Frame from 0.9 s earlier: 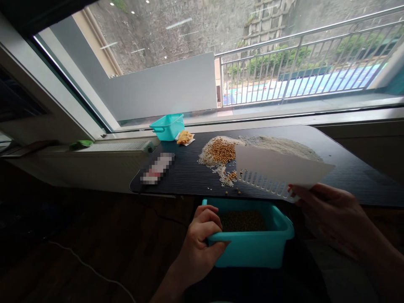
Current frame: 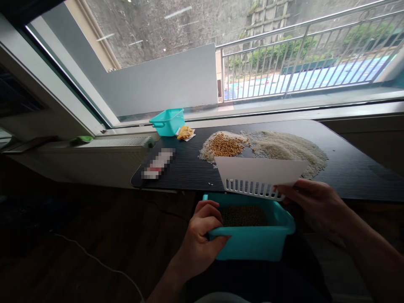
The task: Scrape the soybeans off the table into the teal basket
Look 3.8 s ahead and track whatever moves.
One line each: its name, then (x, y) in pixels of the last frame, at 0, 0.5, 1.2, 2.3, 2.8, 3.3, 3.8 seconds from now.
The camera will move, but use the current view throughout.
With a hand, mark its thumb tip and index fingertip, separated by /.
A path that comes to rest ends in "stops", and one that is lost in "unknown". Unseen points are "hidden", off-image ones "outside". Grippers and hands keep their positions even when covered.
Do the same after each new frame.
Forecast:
white slotted plastic scraper: (258, 176) (231, 171) (286, 159) (289, 150) (279, 156) (275, 156) (274, 159)
left hand: (229, 229)/(223, 239) (221, 229)/(218, 239) (230, 228)/(226, 238) stops
right hand: (277, 187)/(275, 189) (242, 181)/(246, 189) (293, 173)/(298, 178) (296, 160)/(298, 165) (288, 165)/(288, 170) (291, 167)/(286, 171) (289, 169)/(285, 174)

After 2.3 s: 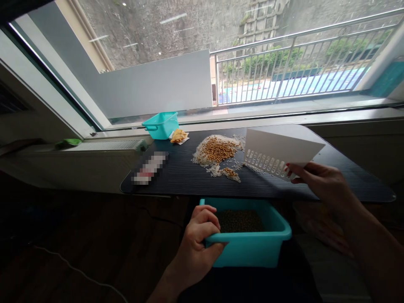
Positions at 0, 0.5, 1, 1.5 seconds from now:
white slotted plastic scraper: (279, 153) (270, 159) (266, 160) (265, 163)
right hand: (285, 163)/(287, 168) (278, 169)/(278, 173) (280, 171)/(277, 175) (278, 173)/(275, 177)

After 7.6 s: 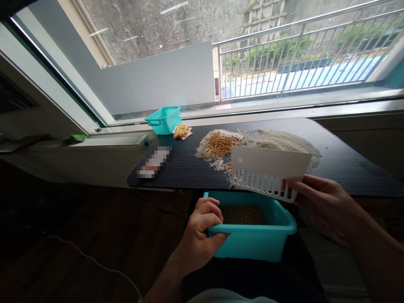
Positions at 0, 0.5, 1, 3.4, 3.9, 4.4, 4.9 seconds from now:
white slotted plastic scraper: hidden hidden (271, 174) hidden (265, 169) (263, 172) (257, 172)
small cluster of soybeans: hidden hidden (229, 170) hidden (228, 180) stops

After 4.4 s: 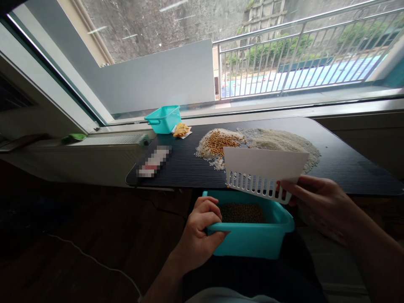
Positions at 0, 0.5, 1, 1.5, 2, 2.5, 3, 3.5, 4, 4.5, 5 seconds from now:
white slotted plastic scraper: (263, 172) (257, 171) (261, 166) (266, 161) (249, 165) (238, 173) (251, 162) (276, 156) (259, 160) (262, 163) (261, 167)
teal plastic basket with soybeans: (247, 223) (247, 223) (246, 223) (246, 222) (237, 220) (227, 216) (226, 217) (246, 223) stops
small cluster of soybeans: (228, 181) (227, 179) (229, 168) (228, 169) (221, 174) (224, 171) (227, 168) (230, 165) (228, 168) (228, 173) (227, 176)
left hand: (225, 224)/(221, 234) (226, 225)/(221, 235) (225, 224)/(221, 234) (225, 224)/(220, 234) (217, 221)/(212, 231) (209, 216)/(205, 226) (212, 217)/(204, 227) (227, 224)/(220, 234) stops

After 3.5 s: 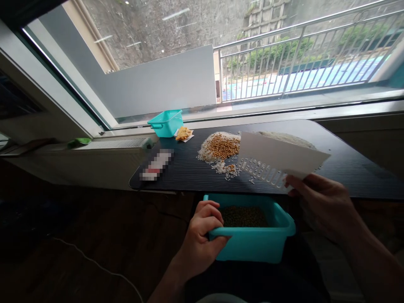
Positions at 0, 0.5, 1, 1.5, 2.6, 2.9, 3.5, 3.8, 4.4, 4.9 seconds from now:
white slotted plastic scraper: (278, 159) (260, 163) (264, 166) (263, 170) (260, 166) (254, 163) (251, 166) (257, 169) (248, 173) (256, 175)
teal plastic basket with soybeans: (248, 227) (249, 227) (248, 227) (248, 227) (243, 225) (243, 225) (242, 225) (241, 224) stops
small cluster of soybeans: (232, 168) (229, 172) (230, 176) (229, 179) (226, 179) (225, 178) (222, 182) (216, 188) stops
left hand: (229, 228)/(222, 239) (227, 228)/(222, 239) (229, 228)/(223, 240) (228, 229)/(223, 240) (224, 225)/(220, 237) stops
right hand: (282, 174)/(284, 178) (267, 176)/(270, 181) (275, 181)/(279, 188) (274, 184)/(280, 193) (271, 179)/(274, 185) (266, 174)/(266, 179) (265, 178)/(266, 183) (269, 182)/(273, 188) (264, 186)/(262, 187) (271, 189)/(273, 194)

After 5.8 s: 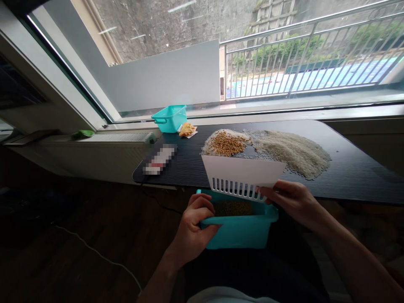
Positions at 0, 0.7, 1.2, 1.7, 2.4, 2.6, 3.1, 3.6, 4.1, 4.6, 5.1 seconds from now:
white slotted plastic scraper: (242, 176) (272, 164) (282, 153) (292, 152) (294, 155) (291, 153) (293, 142) (287, 144) (269, 145) (269, 148) (265, 150)
teal plastic basket with soybeans: (237, 219) (238, 219) (246, 218) (243, 215) (249, 230) (252, 222) (243, 221) (243, 227) (238, 226) (239, 224) (243, 221)
small cluster of soybeans: (224, 178) (234, 163) (234, 163) (234, 163) (234, 163) (234, 163) (234, 163) (234, 163) (234, 163) (235, 166) (234, 169)
left hand: (221, 217)/(216, 228) (219, 219)/(216, 229) (227, 220)/(225, 230) (222, 221)/(221, 228) (216, 231)/(211, 233) (221, 228)/(218, 231) (227, 238)/(224, 242) (211, 236)/(215, 234) (215, 241)/(213, 240) (219, 236)/(214, 241) (212, 237)/(210, 238)
right hand: (260, 188)/(255, 189) (275, 180)/(275, 182) (282, 168)/(284, 173) (291, 167)/(293, 173) (292, 172)/(295, 178) (291, 170)/(293, 176) (298, 153)/(298, 161) (290, 158)/(292, 167) (277, 150)/(277, 157) (275, 153)/(278, 159) (273, 151)/(276, 160)

